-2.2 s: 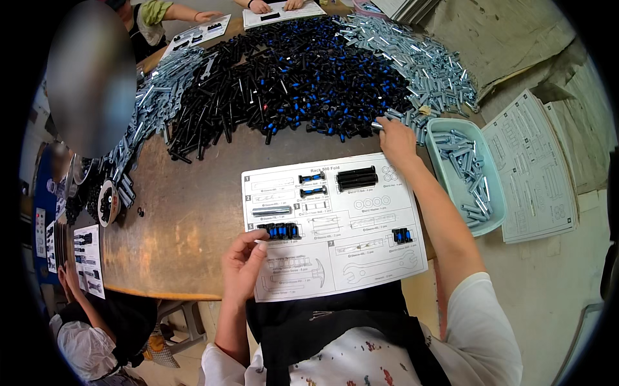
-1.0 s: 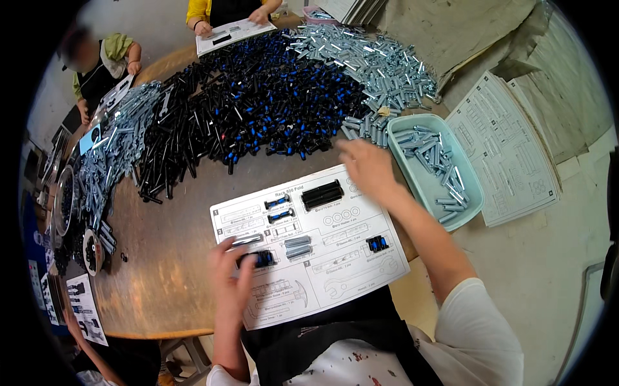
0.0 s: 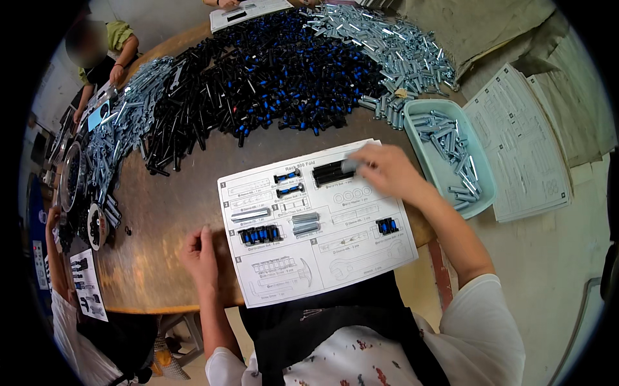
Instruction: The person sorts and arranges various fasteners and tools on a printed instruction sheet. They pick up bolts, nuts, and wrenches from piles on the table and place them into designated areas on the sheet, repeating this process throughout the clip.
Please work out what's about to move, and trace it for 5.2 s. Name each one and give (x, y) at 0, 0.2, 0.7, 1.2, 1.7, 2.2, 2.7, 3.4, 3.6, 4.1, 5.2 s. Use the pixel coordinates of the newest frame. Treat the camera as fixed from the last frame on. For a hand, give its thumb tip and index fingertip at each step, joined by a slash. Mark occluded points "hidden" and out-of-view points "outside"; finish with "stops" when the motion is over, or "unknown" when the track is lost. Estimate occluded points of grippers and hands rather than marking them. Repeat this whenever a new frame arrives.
pair of silver sleeves: (350, 166) (337, 223) (354, 213) stops
pair of silver sleeves: hidden hidden hidden (364, 102) (368, 105) (329, 244) (346, 241) stops
left hand: (208, 230)/(212, 231) (283, 218)/(283, 211) (344, 225)/(340, 211) (201, 220)/(201, 218) (203, 216)/(202, 214) (243, 232)/(242, 227) (331, 253)/(331, 241) (298, 235)/(300, 228) (292, 238)/(290, 228) (179, 223)/(183, 226) (133, 129)/(141, 139)
right hand: (360, 171)/(350, 159) (350, 222)/(337, 213) (370, 208)/(368, 199) (372, 105)/(371, 96) (369, 114)/(371, 107) (343, 249)/(337, 238) (361, 242)/(358, 235) (320, 220)/(313, 215) (331, 210)/(325, 200) (417, 160)/(415, 158) (423, 222)/(425, 218)

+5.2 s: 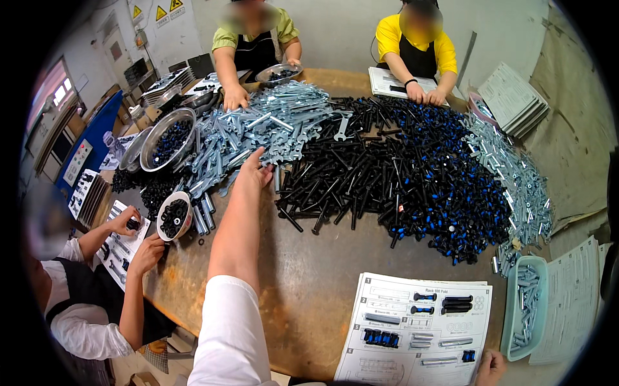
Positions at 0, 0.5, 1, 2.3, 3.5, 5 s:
bunch of flat silver wrenches: (266, 152) (270, 150) (269, 151) (258, 246) (248, 244) (241, 255)
flat silver wrench: hidden hidden hidden hidden (399, 344) (436, 375)
left hand: (261, 144)/(262, 158) (261, 139)/(260, 147) (281, 142)/(275, 145) (256, 232)/(237, 230) (253, 252)/(243, 238) (413, 384)/(416, 369)
right hand: (486, 355)/(488, 351) (483, 352)/(482, 350) (488, 356)/(488, 353) (503, 342)/(500, 340) (406, 362)/(409, 347) (453, 380)/(458, 372)

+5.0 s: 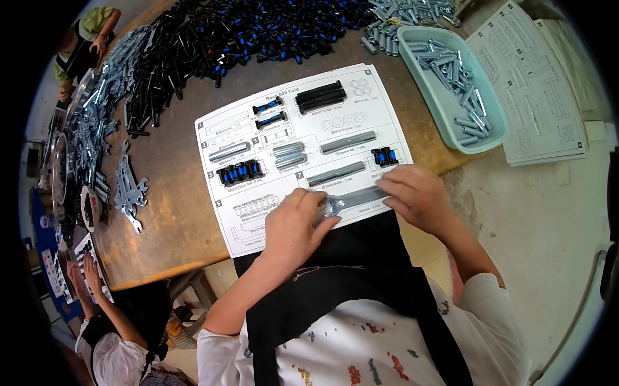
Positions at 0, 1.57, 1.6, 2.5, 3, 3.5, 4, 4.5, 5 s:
printed instruction sheet: (303, 157) (296, 154) (295, 154) (230, 218) (194, 262) (171, 277) (176, 266) (167, 271) (155, 260)
bunch of short silver sleeves: (289, 154) (291, 158) (292, 158) (223, 223) (185, 267) (160, 281) (161, 273) (154, 279) (137, 267)
pair of silver sleeves: (347, 142) (348, 144) (347, 144) (268, 197) (214, 245) (187, 267) (193, 261) (185, 267) (164, 256)
pair of silver sleeves: (336, 174) (341, 174) (341, 173) (273, 224) (225, 266) (192, 287) (190, 284) (182, 289) (161, 279)
bunch of flat silver wrenches: (129, 190) (129, 190) (129, 190) (129, 190) (129, 190) (129, 190) (129, 190) (124, 178) (136, 157)
flat silver wrench: (356, 197) (359, 204) (358, 204) (292, 253) (238, 293) (202, 310) (201, 306) (190, 312) (173, 298)
left hand: (334, 220)/(322, 198) (243, 248)/(242, 244) (244, 249)/(243, 245) (252, 291)/(248, 276) (220, 318)/(214, 307) (186, 325)/(180, 317) (175, 324)/(171, 314) (212, 315)/(210, 301) (185, 306)/(181, 296)
right hand: (391, 199)/(385, 184) (381, 71)/(380, 68) (381, 71)/(380, 68) (296, 92)/(284, 91) (228, 144)/(220, 141) (195, 193)/(191, 180) (162, 196)/(160, 189) (143, 197)/(136, 202) (187, 133)/(165, 130)

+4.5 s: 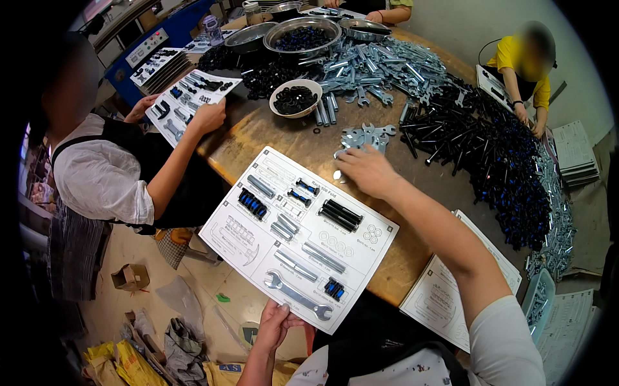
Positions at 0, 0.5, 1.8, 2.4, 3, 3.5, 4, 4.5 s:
printed instruction sheet: (298, 236) (308, 214) (475, 212) stops
bunch of short silver sleeves: (284, 228) (273, 194) (333, 204) (333, 204) (333, 204) (333, 204) hidden hidden
pair of silver sleeves: (323, 258) (303, 222) (364, 230) (364, 230) (364, 230) (364, 230) hidden hidden
pair of silver sleeves: (296, 265) (279, 230) (339, 240) (339, 240) (339, 240) (339, 240) hidden hidden
bunch of flat silver wrenches: (365, 144) (392, 152) stops
flat silver wrench: (298, 296) (285, 263) (359, 277) (359, 277) (359, 277) (359, 277) (359, 277) hidden
bunch of long black bolts: hidden hidden (460, 183) (492, 254) (500, 253) (473, 203) (496, 256) (491, 273)
left hand: (283, 304)/(286, 289) (266, 270)/(266, 256) (477, 182)/(466, 185) (497, 262)/(487, 266) (470, 196)/(470, 187) (463, 201)/(464, 192) (487, 237)/(482, 230) (487, 281)/(489, 273)
right hand: (352, 172)/(340, 163) (448, 206)/(443, 185) (495, 257)/(495, 261) (504, 251)/(493, 246) (503, 250)/(500, 260) (481, 211)/(483, 209) (499, 262)/(501, 260) (501, 270)/(501, 263)

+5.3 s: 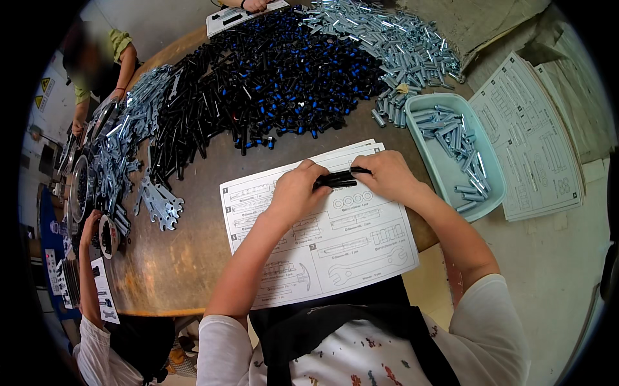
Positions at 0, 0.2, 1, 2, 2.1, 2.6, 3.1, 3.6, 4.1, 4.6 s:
bunch of long black bolts: (339, 179) (338, 178) (336, 173) (325, 172) (316, 178) stops
short blue-tipped black bolt: hidden hidden hidden hidden hidden (269, 149) (279, 185) stops
short blue-tipped black bolt: hidden hidden hidden hidden hidden (311, 136) (292, 180) stops
short blue-tipped black bolt: hidden hidden hidden hidden hidden hidden hidden hidden (248, 155) (280, 205)
short blue-tipped black bolt: hidden hidden hidden hidden hidden hidden hidden hidden (275, 145) (298, 197)
left hand: (327, 190)/(324, 176) (331, 191)/(325, 175) (336, 191)/(324, 167) (329, 189)/(321, 171) (307, 171)/(298, 159) (276, 154)/(269, 150) (288, 195)/(282, 180) (271, 175)/(267, 167) (257, 160)/(254, 154) (288, 211)/(284, 202)
right hand: (356, 174)/(357, 169) (360, 171)/(366, 168) (365, 190)/(367, 159) (356, 183)/(350, 150) (356, 171)/(351, 143) (316, 139)/(317, 136) (301, 185)/(302, 175) (296, 170)/(297, 162) (281, 150)/(284, 144) (307, 199)/(309, 194)

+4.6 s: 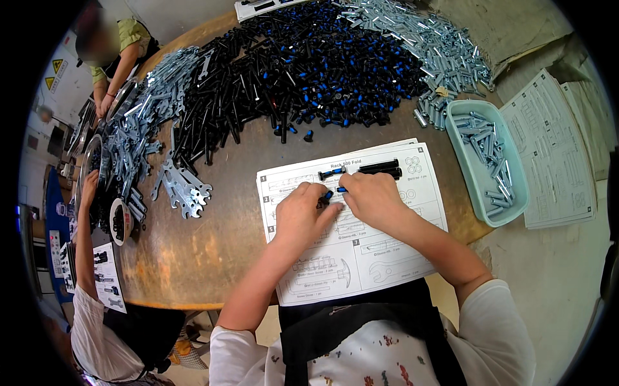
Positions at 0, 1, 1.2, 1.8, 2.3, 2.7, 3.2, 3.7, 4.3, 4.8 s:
short blue-tipped black bolt: hidden (286, 137) (309, 208) (313, 237) (313, 231) stops
short blue-tipped black bolt: hidden (305, 141) (329, 177) (320, 236) stops
short blue-tipped black bolt: hidden hidden hidden hidden hidden (302, 124) (305, 235) stops
short blue-tipped black bolt: hidden hidden hidden hidden hidden (340, 122) (305, 218) (302, 233) stops
short blue-tipped black bolt: hidden hidden hidden hidden hidden hidden hidden hidden (319, 124) (297, 234)
short blue-tipped black bolt: hidden hidden hidden hidden hidden hidden hidden hidden (346, 116) (300, 211)
left hand: (330, 205)/(326, 195) (285, 141)/(284, 136) (310, 212)/(306, 204) (324, 244)/(309, 242) (306, 148)/(304, 135) (298, 131)/(298, 123) (306, 244)/(300, 236) (309, 245)/(298, 245) (318, 131)/(313, 125) (300, 245)/(291, 241)
right hand: (349, 193)/(351, 189) (313, 144)/(305, 140) (330, 179)/(328, 174) (315, 227)/(317, 224) (348, 128)/(344, 118) (341, 126)/(344, 120) (312, 215)/(306, 209) (310, 223)/(308, 219) (352, 123)/(350, 123) (303, 202)/(303, 202)

